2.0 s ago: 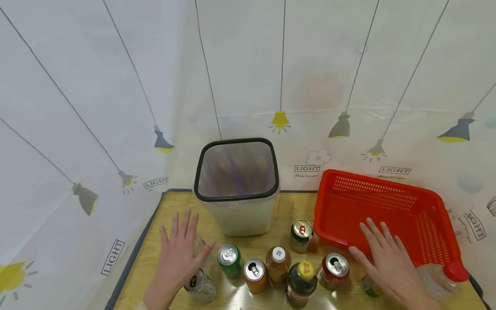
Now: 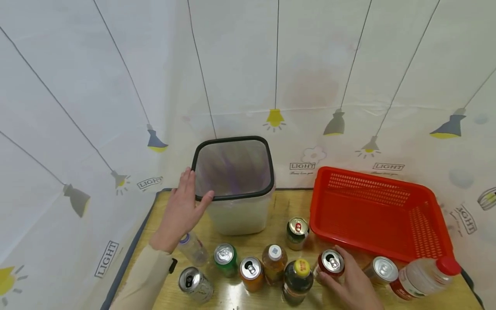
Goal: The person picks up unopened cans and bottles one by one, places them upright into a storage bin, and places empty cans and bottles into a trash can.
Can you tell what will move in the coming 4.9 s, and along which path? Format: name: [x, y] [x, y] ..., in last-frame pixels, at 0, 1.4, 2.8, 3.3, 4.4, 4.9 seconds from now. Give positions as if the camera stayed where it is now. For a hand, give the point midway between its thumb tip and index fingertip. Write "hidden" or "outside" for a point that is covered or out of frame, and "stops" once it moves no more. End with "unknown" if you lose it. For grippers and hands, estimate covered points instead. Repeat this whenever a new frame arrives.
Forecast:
red soda can: [329, 267] [323, 207] [249, 173] [249, 190] stops
right hand: [323, 253] [316, 198] [245, 168] [264, 163] [262, 174] [263, 174]

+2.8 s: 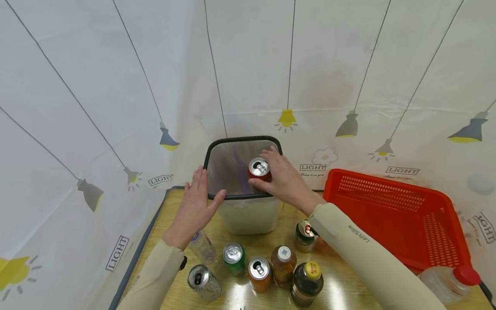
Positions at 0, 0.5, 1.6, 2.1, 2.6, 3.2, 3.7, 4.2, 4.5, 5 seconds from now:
red soda can: [260, 173] [259, 190] stops
clear plastic bottle with purple neck: [203, 247] [203, 247] [203, 247] [203, 247] [203, 247] [203, 247] [203, 247] [199, 244] [186, 234] [167, 207]
right hand: [255, 168] [276, 163] [273, 175] stops

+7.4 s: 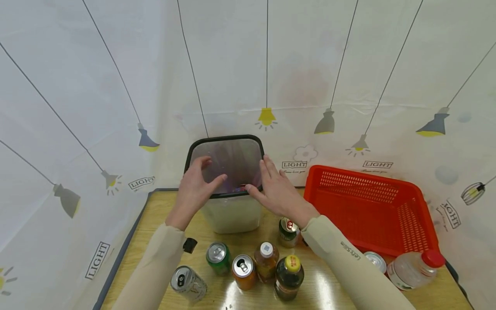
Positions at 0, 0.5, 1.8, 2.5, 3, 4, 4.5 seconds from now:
orange soda can: [243, 271] [243, 271] [243, 271] [243, 271] [246, 272] [243, 271] [236, 260]
left hand: [220, 167] [207, 173] [246, 253] [255, 257] [256, 262] [253, 261] [246, 250]

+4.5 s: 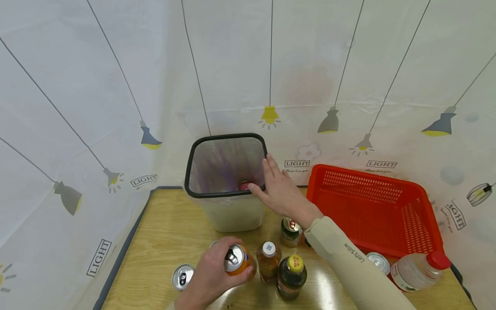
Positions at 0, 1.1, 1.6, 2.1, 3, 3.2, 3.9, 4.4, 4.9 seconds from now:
orange soda can: [239, 260] [213, 197] [216, 171] [217, 172] [219, 175] [220, 175] [230, 189] stops
left hand: [249, 250] [217, 186] [221, 160] [222, 160] [224, 167] [224, 167] [223, 161] [218, 161] [209, 171]

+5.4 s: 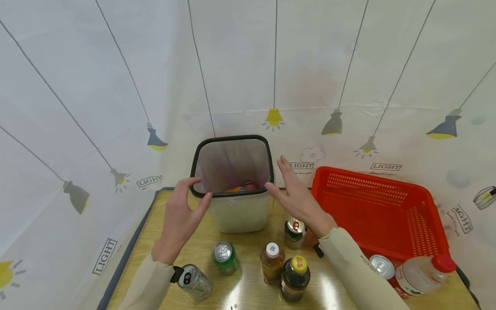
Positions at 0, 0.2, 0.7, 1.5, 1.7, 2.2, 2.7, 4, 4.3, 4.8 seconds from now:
red plastic basket: [377, 214] [377, 214] [377, 214] [377, 214] [377, 214] [377, 214] [377, 214] [374, 213] [370, 214] [366, 214]
left hand: [209, 185] [210, 189] [209, 197] [215, 212] [220, 219] [247, 228] [251, 229] [249, 234] stops
right hand: [272, 170] [281, 174] [296, 189] [313, 213] [322, 218] [358, 228] [439, 222] [428, 226] [422, 224] [433, 224]

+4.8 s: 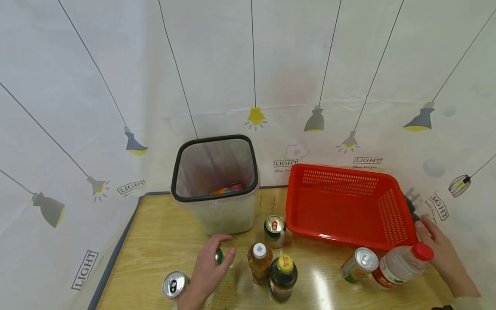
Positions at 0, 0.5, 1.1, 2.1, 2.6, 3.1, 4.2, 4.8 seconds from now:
water bottle with red cap and label: [400, 265] [400, 265] [400, 265] [404, 269] [431, 262] [434, 223] [390, 186] [378, 188]
right hand: [412, 215] [425, 219] [394, 232] [393, 244] [421, 233] [427, 198] [385, 161] [374, 166]

